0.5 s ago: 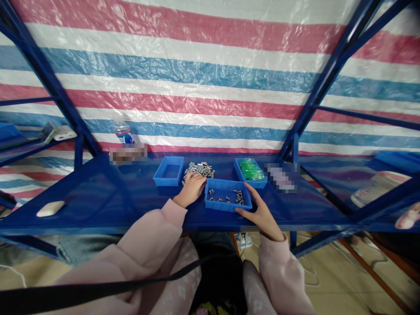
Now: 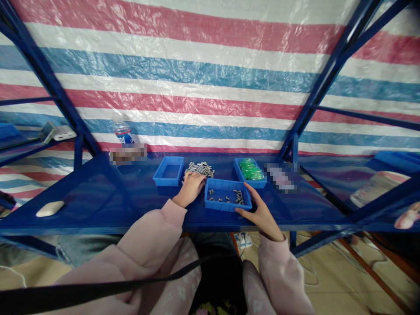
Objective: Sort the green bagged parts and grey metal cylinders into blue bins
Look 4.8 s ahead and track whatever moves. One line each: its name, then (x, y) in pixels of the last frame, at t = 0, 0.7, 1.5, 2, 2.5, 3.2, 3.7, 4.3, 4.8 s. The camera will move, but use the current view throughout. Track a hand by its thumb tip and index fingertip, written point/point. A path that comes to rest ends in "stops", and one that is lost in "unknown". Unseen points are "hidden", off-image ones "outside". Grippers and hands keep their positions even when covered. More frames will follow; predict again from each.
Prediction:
blue bin with metal cylinders: (228, 195) (228, 195) (228, 195) (229, 196) (232, 199) (240, 193) (232, 197) stops
small grey metal cylinder: hidden hidden hidden hidden hidden hidden (220, 180) (221, 192) (221, 192)
left hand: (204, 182)/(207, 181) (212, 180)/(211, 168) (212, 180)/(212, 169) (211, 180)/(214, 174) (207, 175)/(210, 174) (208, 176)/(207, 179) (222, 179)/(220, 180) (209, 179)/(214, 174) (214, 183)/(218, 180)
right hand: (237, 207)/(244, 183) (237, 207)/(245, 182) (237, 207)/(244, 183) (238, 208)/(243, 188) (239, 212)/(248, 196) (247, 208)/(259, 198) (240, 210)/(251, 197) stops

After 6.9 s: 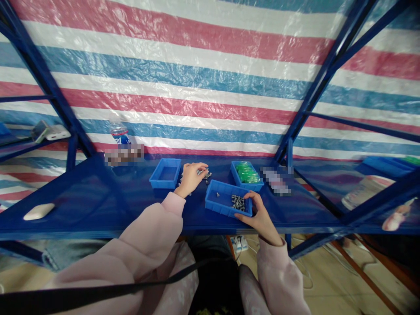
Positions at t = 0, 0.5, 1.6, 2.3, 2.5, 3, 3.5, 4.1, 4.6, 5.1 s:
small grey metal cylinder: (207, 170) (214, 188) hidden hidden hidden hidden hidden hidden hidden hidden
small grey metal cylinder: hidden hidden hidden hidden hidden (212, 174) (224, 198) (224, 198) (224, 198) hidden
left hand: (208, 171)/(209, 167) (216, 186)/(216, 181) (202, 181)/(200, 179) (205, 183)/(204, 184) (205, 183)/(206, 185) (211, 175)/(211, 169) (217, 185)/(218, 176) (201, 182)/(207, 182) (204, 182)/(206, 183) (205, 183)/(206, 185)
right hand: (236, 213)/(245, 199) (236, 213)/(245, 199) (243, 210)/(255, 200) (239, 212)/(251, 201) (238, 212)/(249, 200) stops

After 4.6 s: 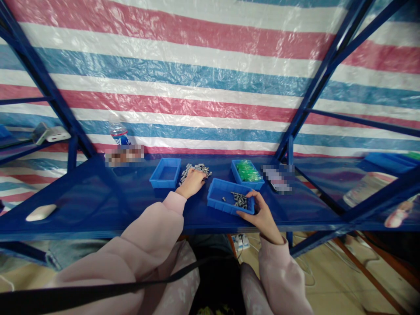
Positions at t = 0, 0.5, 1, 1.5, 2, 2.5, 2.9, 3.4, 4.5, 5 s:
small grey metal cylinder: hidden hidden (210, 176) (216, 184) (213, 197) stops
left hand: (204, 181)/(206, 182) (206, 182)/(206, 184) (208, 178)/(210, 175) (219, 186)/(218, 179) (206, 176)/(207, 173) (202, 181)/(205, 181) (203, 181)/(206, 181) (202, 182)/(207, 181) (205, 182)/(206, 182) (205, 181)/(204, 183)

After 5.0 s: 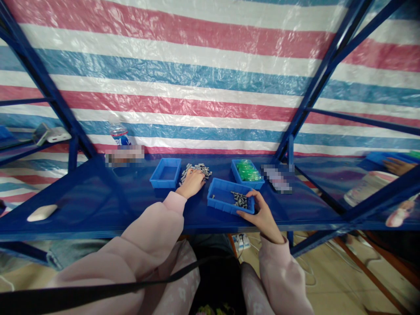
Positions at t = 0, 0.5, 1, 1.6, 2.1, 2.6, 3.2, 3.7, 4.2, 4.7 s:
small grey metal cylinder: hidden hidden hidden (210, 172) (216, 190) (223, 191) stops
left hand: (205, 181)/(204, 182) (205, 181)/(204, 183) (207, 183)/(207, 184) (210, 172)/(211, 171) (218, 183)/(218, 178) (199, 174)/(207, 168) (207, 183)/(210, 182) (208, 180)/(212, 182) (207, 181)/(212, 181) (214, 174)/(217, 167)

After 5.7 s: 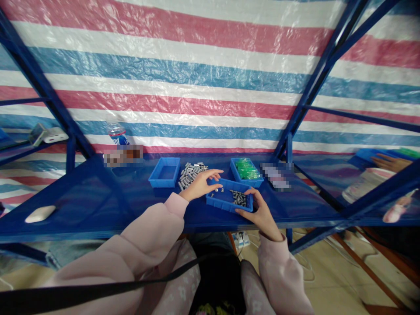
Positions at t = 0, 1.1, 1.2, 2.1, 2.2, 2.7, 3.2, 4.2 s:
left hand: (222, 186)/(224, 173) (199, 180)/(198, 181) (200, 179)/(199, 181) (215, 185)/(216, 184) (215, 186)/(216, 184) (196, 170)/(199, 167) (200, 180)/(197, 179) (200, 175)/(200, 176)

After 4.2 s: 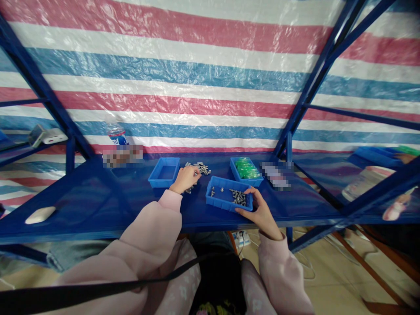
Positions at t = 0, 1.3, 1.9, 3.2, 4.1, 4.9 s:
blue bin with metal cylinders: (229, 195) (229, 195) (229, 195) (229, 195) (228, 195) (215, 188)
left hand: (200, 175)/(200, 176) (209, 174)/(208, 174) (215, 183)/(215, 180) (200, 174)/(197, 176) (198, 177)/(200, 177) (211, 185)/(212, 181)
right hand: (237, 208)/(245, 194) (237, 208)/(246, 194) (237, 208)/(245, 194) (237, 208)/(245, 195) (236, 208)/(243, 194) (221, 199)/(226, 187)

